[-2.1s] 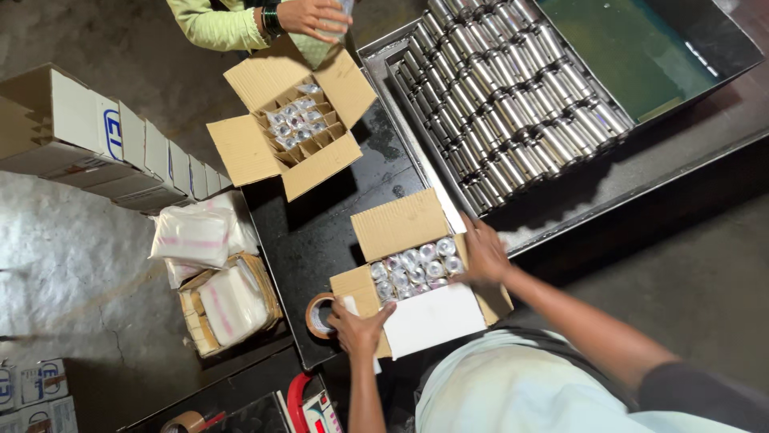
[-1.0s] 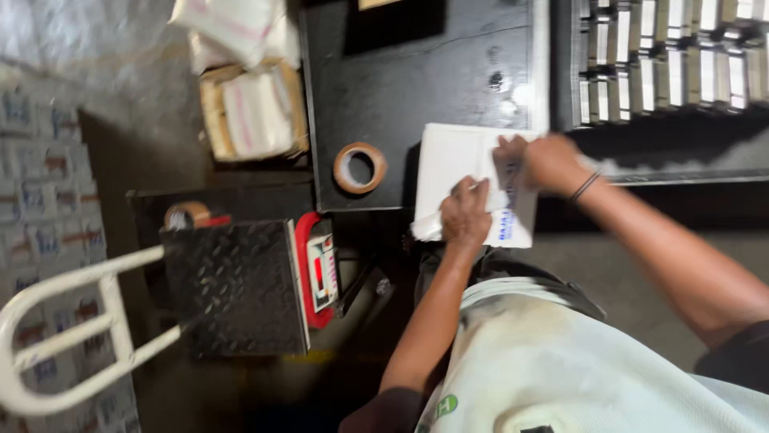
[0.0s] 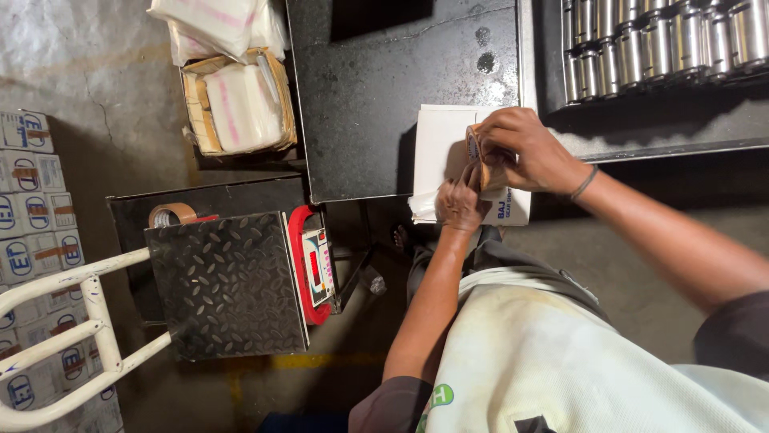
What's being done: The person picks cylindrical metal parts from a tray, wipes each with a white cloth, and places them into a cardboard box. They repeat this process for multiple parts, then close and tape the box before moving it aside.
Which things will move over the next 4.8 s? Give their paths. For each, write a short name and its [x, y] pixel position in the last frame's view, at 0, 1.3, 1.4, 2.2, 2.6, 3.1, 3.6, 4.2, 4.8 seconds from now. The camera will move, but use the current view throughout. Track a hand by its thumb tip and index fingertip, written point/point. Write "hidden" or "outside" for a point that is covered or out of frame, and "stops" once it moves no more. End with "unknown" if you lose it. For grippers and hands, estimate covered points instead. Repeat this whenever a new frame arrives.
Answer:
white printed cardboard box: [472, 165] [473, 168] [475, 167] [470, 176] [470, 166] [475, 162] [475, 162] [388, 218] [250, 256]
brown packing tape roll: [490, 159] [491, 161] [492, 160] [465, 183] [463, 210] [461, 236] [366, 176] [372, 147] [372, 147]
folded white bundle of plastic bags: [424, 208] [425, 211] [426, 211] [455, 228] [435, 247] [416, 265] [409, 259] [392, 311] [336, 353]
left hand: [489, 185]/[482, 155] [503, 192]/[484, 170] [505, 192]/[483, 173] [493, 229]/[464, 219] [465, 213]/[454, 212] [441, 248]/[434, 245] [405, 230]/[412, 221] [388, 299]/[398, 293] [320, 346]/[327, 336]
right hand: [503, 159]/[494, 145] [498, 146]/[489, 141] [492, 144]/[489, 135] [414, 126]/[433, 115] [421, 145]/[432, 134] [447, 208]/[440, 215] [383, 201]/[373, 194] [370, 127]/[378, 139] [248, 192]/[258, 197]

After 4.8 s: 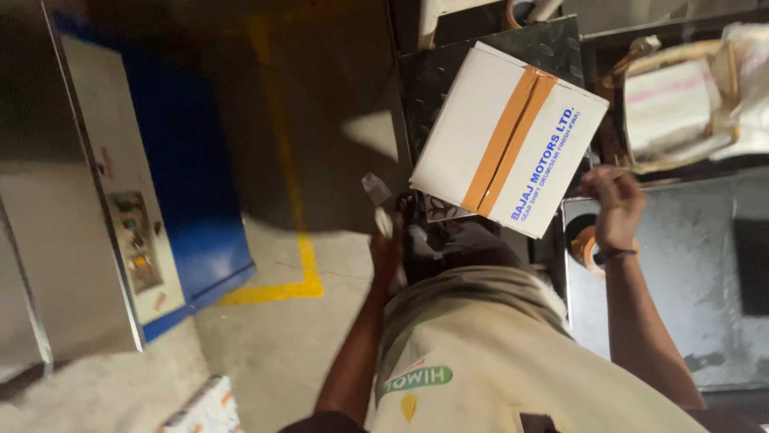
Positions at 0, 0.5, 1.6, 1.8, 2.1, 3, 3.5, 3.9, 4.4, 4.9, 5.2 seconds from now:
white printed cardboard box: [509, 138] [549, 174] outside outside outside hidden hidden hidden hidden hidden hidden
open cardboard box with dividers: hidden hidden hidden hidden hidden hidden [765, 326] [730, 312] [725, 356] [715, 347] [758, 377]
folded white bundle of plastic bags: [383, 224] [454, 197] outside outside outside [265, 345] [492, 302] [643, 229] [627, 274] [629, 274] [641, 326]
left hand: [393, 209]/[396, 208] [461, 198]/[462, 192] outside outside outside [287, 358]/[276, 354] [502, 310]/[507, 301] [642, 250]/[664, 246] [638, 296]/[644, 288] [632, 299]/[648, 291] [678, 328]/[671, 327]
right hand: [609, 157]/[596, 163] [533, 88]/[518, 93] outside outside outside outside [650, 393]/[674, 397] [599, 329]/[632, 334] [621, 382]/[642, 387] [678, 380]/[689, 378] [685, 376]/[688, 375]

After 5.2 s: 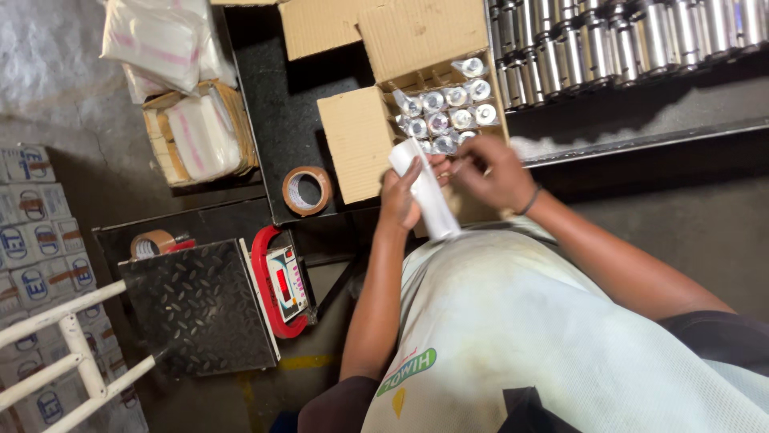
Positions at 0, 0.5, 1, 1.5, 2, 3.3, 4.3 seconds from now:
folded white bundle of plastic bags: [423, 188] [446, 175] [436, 155] [415, 194] [421, 201] [435, 197] [406, 182]
cylindrical metal part: hidden hidden [551, 94] [489, 180] [442, 180] hidden hidden
clear plastic bag: hidden [470, 199] [472, 136] [469, 172] [442, 180] hidden hidden
left hand: [419, 162]/[428, 152] [467, 159]/[460, 154] [458, 145]/[452, 151] [424, 159]/[424, 155] [415, 175]/[416, 161] [438, 167]/[440, 161] [426, 160]/[426, 162]
right hand: [458, 166]/[462, 156] [484, 173]/[477, 139] [579, 89]/[569, 104] [488, 177]/[483, 160] [448, 187]/[454, 173] [471, 164]/[459, 166] [460, 161]/[472, 146]

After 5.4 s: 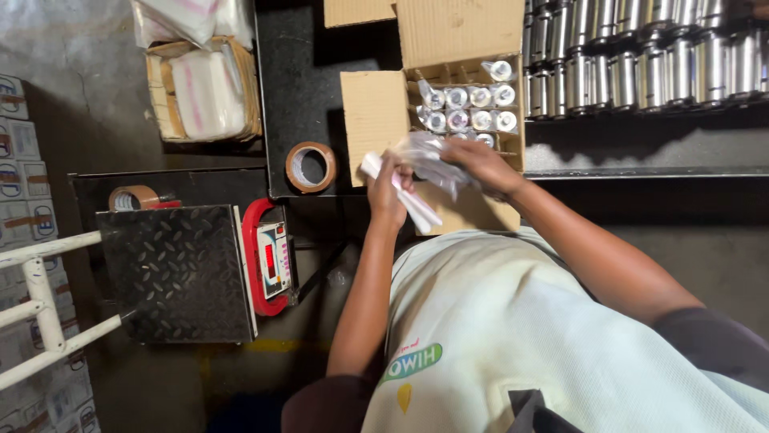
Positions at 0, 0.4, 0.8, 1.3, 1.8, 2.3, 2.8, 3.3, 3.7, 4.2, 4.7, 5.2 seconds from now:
folded white bundle of plastic bags: [401, 192] [403, 217] [404, 217] [405, 206] [423, 146] [441, 147] [432, 176] [423, 194] [419, 205] [440, 181] [446, 155] [504, 175]
cylindrical metal part: [442, 168] [414, 151] [412, 139] [417, 151] hidden hidden hidden hidden hidden hidden hidden hidden
cylindrical metal part: hidden hidden hidden hidden hidden [630, 85] [491, 183] [460, 171] [455, 173] hidden hidden hidden
clear plastic bag: [433, 161] [414, 151] [412, 139] [417, 151] hidden hidden hidden hidden hidden hidden hidden hidden
clear plastic bag: hidden hidden hidden hidden [456, 179] [480, 151] [476, 166] [460, 171] [455, 173] hidden hidden hidden
clear plastic bag: hidden hidden hidden hidden hidden hidden hidden hidden hidden [474, 175] [480, 162] [476, 138]
left hand: [394, 153]/[400, 159] [403, 185]/[406, 183] [402, 188]/[404, 187] [407, 182]/[413, 176] [448, 152]/[446, 148] [461, 146]/[455, 149] [442, 145]/[447, 154] [430, 175]/[439, 173] [425, 181]/[434, 177] [448, 156]/[454, 148] [468, 158]/[457, 160] [499, 173]/[507, 150]
right hand: [442, 156]/[435, 146] [414, 178]/[403, 138] [405, 146]/[412, 132] [409, 143]/[401, 127] [470, 166]/[479, 153] [603, 110]/[618, 117] [496, 176]/[489, 155] [465, 182]/[470, 159] [453, 174]/[470, 163] [481, 161]/[482, 168] [547, 140]/[579, 115] [519, 173]/[520, 158]

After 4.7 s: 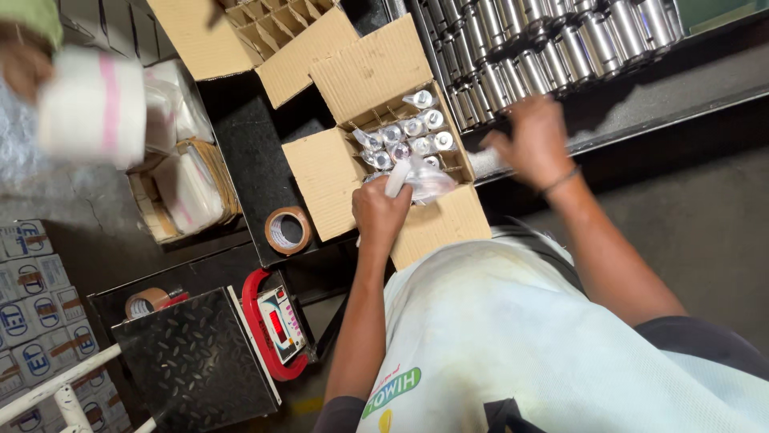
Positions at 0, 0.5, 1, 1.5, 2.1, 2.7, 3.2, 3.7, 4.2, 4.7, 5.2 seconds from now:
folded white bundle of plastic bags: [395, 183] [452, 185] [403, 219] [404, 193] [391, 178] [468, 179] [406, 200] [378, 253] [381, 226] [406, 207] [392, 182]
cylindrical metal part: hidden [457, 165] [440, 184] stops
cylindrical metal part: hidden hidden hidden hidden [471, 110] [496, 170] [441, 163] [368, 162] hidden hidden hidden
clear plastic bag: [428, 180] [417, 159] [440, 184] stops
clear plastic bag: hidden hidden hidden [452, 185] [422, 168] [422, 180] [445, 172] [368, 162] hidden hidden hidden
clear plastic bag: hidden hidden hidden hidden hidden hidden hidden hidden hidden [439, 207] [415, 160]
left hand: [415, 180]/[407, 184] [447, 185]/[447, 162] [404, 195]/[411, 189] [425, 173]/[419, 170] [406, 170]/[405, 182] [465, 161]/[472, 162] [421, 175]/[427, 177] [366, 222]/[369, 227] [369, 209]/[371, 196] [421, 190]/[418, 191] [408, 174]/[405, 176]
right hand: [486, 141]/[506, 110] [467, 179]/[465, 164] [457, 205]/[452, 163] [449, 170]/[454, 160] [488, 117]/[493, 132] [475, 182]/[463, 172] [454, 159]/[441, 159] [371, 175]/[364, 164] [379, 199]/[370, 177] [448, 190]/[438, 155] [472, 159]/[473, 156]

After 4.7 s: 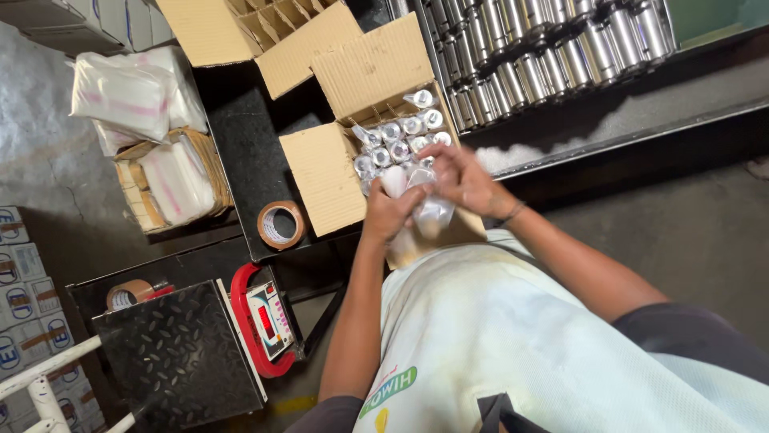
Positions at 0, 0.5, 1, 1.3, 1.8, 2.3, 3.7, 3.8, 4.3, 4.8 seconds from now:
folded white bundle of plastic bags: [396, 202] [384, 175] [365, 230] [372, 244] [368, 198] [374, 173] [378, 204] [384, 167] [367, 169] [361, 199]
cylindrical metal part: hidden [443, 158] [356, 144] [356, 144] [357, 146] [357, 146] hidden hidden hidden hidden
cylindrical metal part: hidden hidden hidden hidden hidden [513, 4] [352, 127] stops
cylindrical metal part: hidden hidden hidden hidden hidden hidden hidden hidden [484, 30] [389, 152]
clear plastic bag: [430, 202] [408, 153] [356, 144] [356, 144] [357, 146] [357, 146] hidden hidden hidden hidden
clear plastic bag: hidden hidden hidden hidden [414, 192] [406, 153] [352, 127] stops
clear plastic bag: hidden hidden hidden hidden hidden hidden [412, 173] [407, 175] [398, 146] [378, 153]
left hand: [412, 185]/[409, 186] [400, 168]/[398, 170] [344, 192]/[351, 198] [365, 222]/[370, 211] [388, 179]/[389, 183] [388, 166]/[381, 166] [387, 173]/[381, 161] [401, 165]/[389, 158] [380, 156]/[378, 167] [351, 160]/[360, 164]
right hand: [440, 186]/[431, 150] [465, 156]/[465, 153] [361, 146]/[349, 135] [354, 159]/[345, 141] [415, 179]/[418, 162] [500, 39]/[522, 45] [417, 159]/[424, 151] [418, 178]/[414, 138] [477, 48]/[499, 67] [386, 150]/[386, 127]

